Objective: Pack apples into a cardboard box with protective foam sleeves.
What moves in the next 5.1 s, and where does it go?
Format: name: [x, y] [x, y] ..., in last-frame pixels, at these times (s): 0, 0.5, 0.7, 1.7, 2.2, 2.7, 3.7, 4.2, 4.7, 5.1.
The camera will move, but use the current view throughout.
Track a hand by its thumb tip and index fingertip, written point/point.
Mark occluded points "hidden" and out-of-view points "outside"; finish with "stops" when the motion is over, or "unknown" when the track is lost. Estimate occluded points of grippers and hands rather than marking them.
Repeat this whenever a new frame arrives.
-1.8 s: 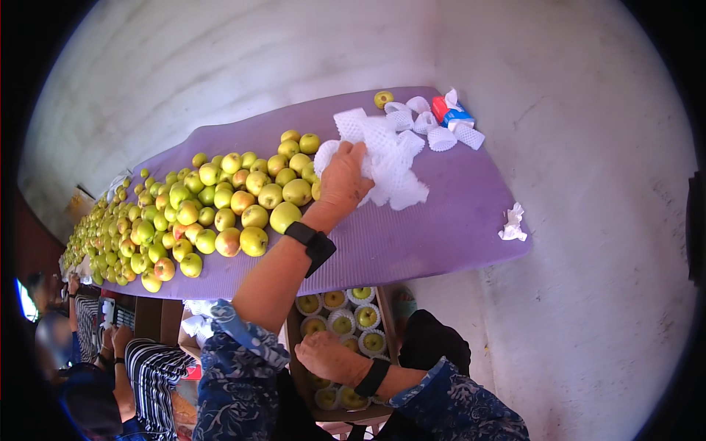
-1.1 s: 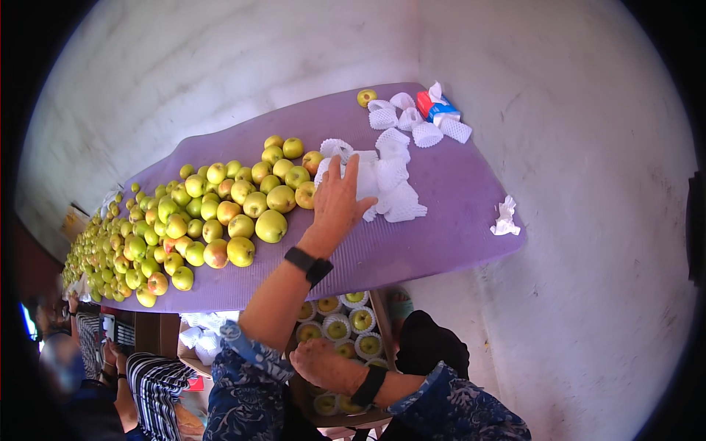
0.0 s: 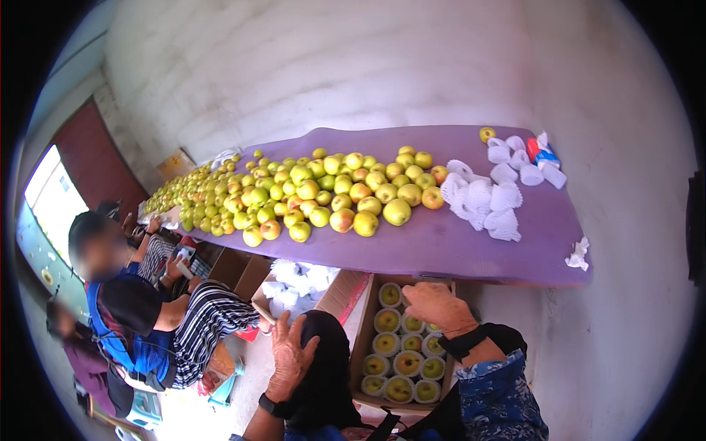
left hand: [315, 342]/[301, 318] [313, 346]/[300, 323] [295, 344]/[280, 322] [312, 213]/[301, 197] [334, 213]/[329, 204] [322, 214]/[324, 210] [331, 221]/[329, 215] [327, 220]/[324, 213] [322, 217]/[320, 213] [305, 220]/[307, 216]
right hand: [409, 310]/[412, 300] [408, 301]/[411, 289] [399, 306]/[399, 290] [394, 318]/[394, 308] [393, 327]/[387, 315] [403, 343]/[385, 329] [391, 347]/[380, 337] [375, 336]/[364, 327] [367, 323]/[355, 315] [318, 284]/[318, 281]

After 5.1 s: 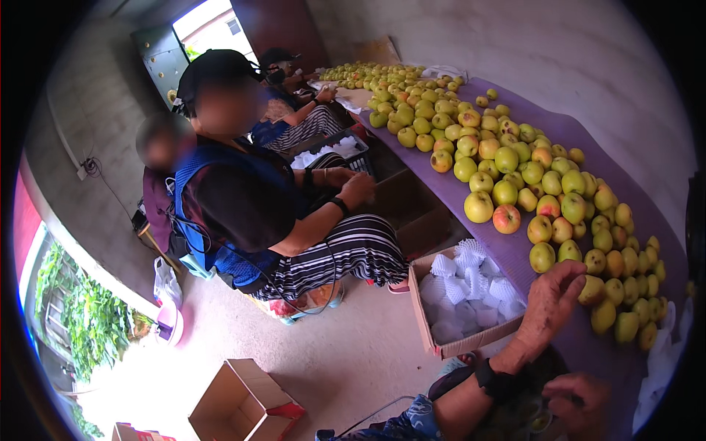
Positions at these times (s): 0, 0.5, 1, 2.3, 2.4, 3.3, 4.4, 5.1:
left hand: [581, 279]/[581, 270] [587, 285]/[588, 277] [581, 283]/[581, 278] [589, 293]/[592, 283] [590, 294]/[592, 285] [599, 344]/[602, 333] [607, 357]/[611, 346] [627, 353]/[629, 326]
right hand: [553, 404]/[549, 389] outside outside [600, 354]/[607, 335] [606, 353]/[613, 334] [641, 380]/[652, 371] unknown

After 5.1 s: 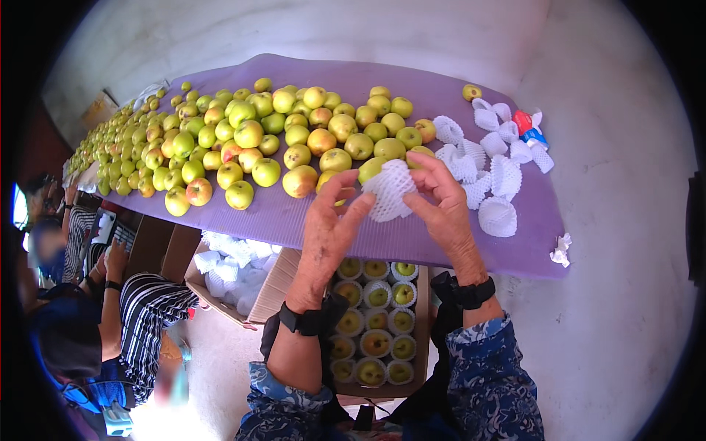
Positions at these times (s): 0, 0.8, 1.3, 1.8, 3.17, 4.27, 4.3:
white foam net sleeve: [389, 190] [358, 193] [362, 207] [344, 211] [359, 206] [363, 237] [363, 237]
left hand: [370, 199]/[356, 177] [359, 194]/[354, 193] [345, 200]/[348, 190] [326, 196]/[332, 190] [327, 191]/[314, 184] [358, 219]/[354, 202] [357, 220]/[354, 203]
right hand: [408, 195]/[410, 156] [367, 214]/[357, 178] [376, 199]/[374, 173] [359, 208]/[351, 188] [384, 189]/[376, 186] [370, 223]/[369, 212] [370, 222]/[369, 211]

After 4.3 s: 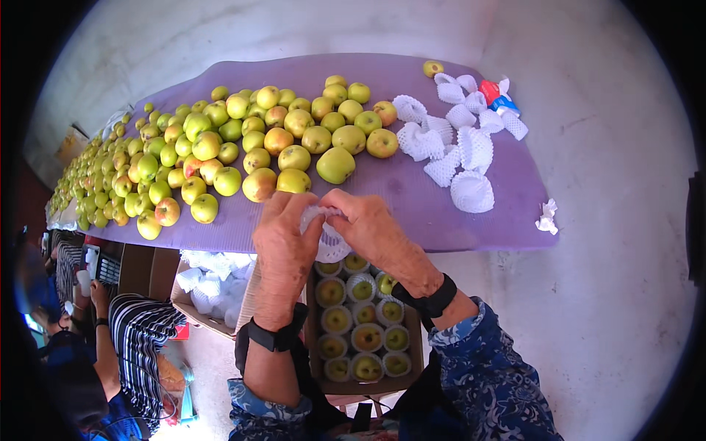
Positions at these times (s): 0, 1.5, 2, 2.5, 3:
white foam net sleeve: [327, 233] [271, 215] [318, 218] [329, 205] [298, 194]
large green apple: [335, 165] [334, 165] [345, 174] [366, 175] [366, 147]
left hand: [317, 216]/[310, 199] [258, 208]/[244, 205] [296, 214]/[285, 207] [313, 198]/[301, 190] [279, 193]/[264, 187]
right hand: [332, 216]/[329, 205] [333, 175]/[338, 149] [351, 186]/[351, 158] [366, 186]/[368, 160] [382, 154]/[376, 130]

